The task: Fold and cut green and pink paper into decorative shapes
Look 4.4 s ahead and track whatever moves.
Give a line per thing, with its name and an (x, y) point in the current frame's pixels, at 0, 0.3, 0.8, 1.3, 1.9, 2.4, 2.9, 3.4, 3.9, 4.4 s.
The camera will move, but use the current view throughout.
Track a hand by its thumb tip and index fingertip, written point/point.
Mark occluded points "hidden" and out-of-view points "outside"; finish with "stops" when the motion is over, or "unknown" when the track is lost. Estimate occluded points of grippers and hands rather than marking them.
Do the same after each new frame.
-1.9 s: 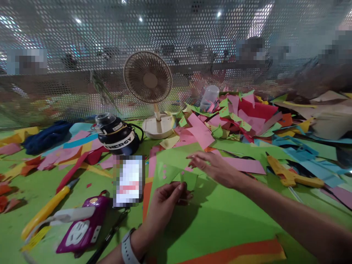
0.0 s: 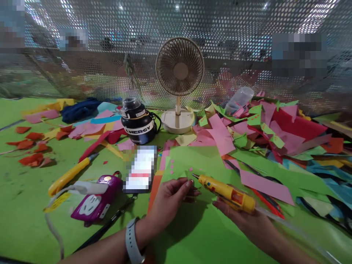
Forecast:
right hand: (218, 203)/(216, 197) (218, 202)/(215, 197) (218, 203)/(216, 195) (218, 204)/(217, 194) (218, 203)/(219, 193) (218, 203)/(218, 194) (217, 204)/(218, 197) (215, 204)/(217, 204) (218, 203)/(216, 200) (220, 205)/(227, 209)

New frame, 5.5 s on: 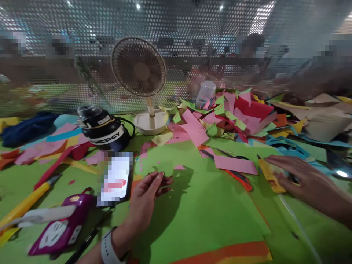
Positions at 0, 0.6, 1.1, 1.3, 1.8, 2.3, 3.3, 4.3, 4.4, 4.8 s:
folded green paper with pink dots: (155, 166) (148, 163) (149, 163) (152, 164) (154, 168) (157, 167) (160, 168) (162, 167) stops
left hand: (164, 175)/(163, 175) (159, 171)/(158, 170) (159, 170)/(158, 170) (160, 171)/(160, 171) (164, 175)/(167, 176) (167, 176)/(169, 177) (168, 177)/(170, 183) (166, 176)/(167, 186) stops
right hand: (272, 173)/(259, 164) (173, 187)/(174, 163) (174, 174)/(173, 160) (192, 154)/(180, 154) (176, 167)/(166, 158) (173, 167)/(170, 155) (168, 177)/(167, 161) (171, 174)/(168, 160) stops

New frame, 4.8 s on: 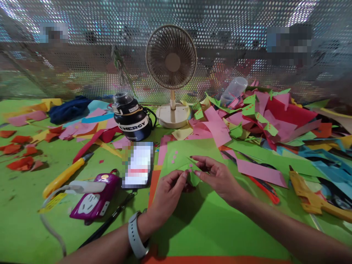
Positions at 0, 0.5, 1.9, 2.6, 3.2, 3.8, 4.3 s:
left hand: (190, 173)/(189, 183) (190, 174)/(191, 183) (196, 178)/(194, 182) (193, 173)/(190, 177) (186, 170)/(186, 174) (186, 172)/(187, 173) (188, 174)/(189, 174)
right hand: (194, 172)/(190, 158) (194, 169)/(189, 158) (216, 170)/(212, 170) (194, 168)/(194, 173) (189, 166)/(189, 170) (189, 170)/(190, 171) (192, 168)/(190, 172)

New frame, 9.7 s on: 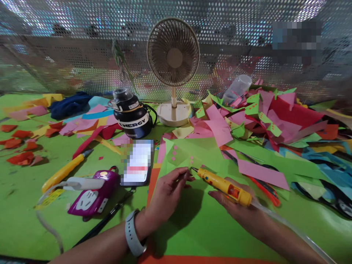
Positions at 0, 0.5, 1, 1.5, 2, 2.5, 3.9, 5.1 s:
yellow hot glue gun: hidden (261, 196) (306, 202) (304, 199) stops
folded green paper with pink dots: (185, 158) (182, 155) (177, 155) (178, 154) (179, 155) (182, 158) (183, 160) (186, 162)
left hand: (188, 175)/(192, 170) (185, 169)/(186, 167) (183, 166)/(182, 165) (183, 166)/(183, 165) (184, 166)/(184, 166) (187, 169)/(188, 168) (191, 173)/(193, 175) (197, 177)/(194, 178)

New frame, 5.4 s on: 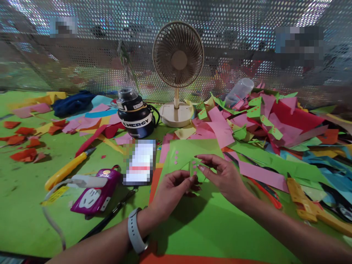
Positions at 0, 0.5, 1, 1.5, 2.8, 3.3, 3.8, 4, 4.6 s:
folded green paper with pink dots: (189, 163) (189, 163) (189, 162) (189, 163) (204, 141) (252, 92) hidden hidden hidden
left hand: (200, 177)/(197, 180) (198, 177)/(196, 178) (197, 175)/(198, 178) (197, 176)/(198, 182) (201, 183)/(203, 183) (200, 183)/(202, 187) (206, 193)/(205, 195) (204, 190)/(204, 194) (207, 220)/(208, 186)
right hand: (199, 168)/(195, 158) (199, 167)/(195, 158) (200, 171)/(195, 154) (199, 171)/(195, 154) (216, 152)/(212, 158) (258, 96)/(254, 99) (233, 139)/(229, 137) (224, 165)/(221, 165) (216, 148)/(217, 146)

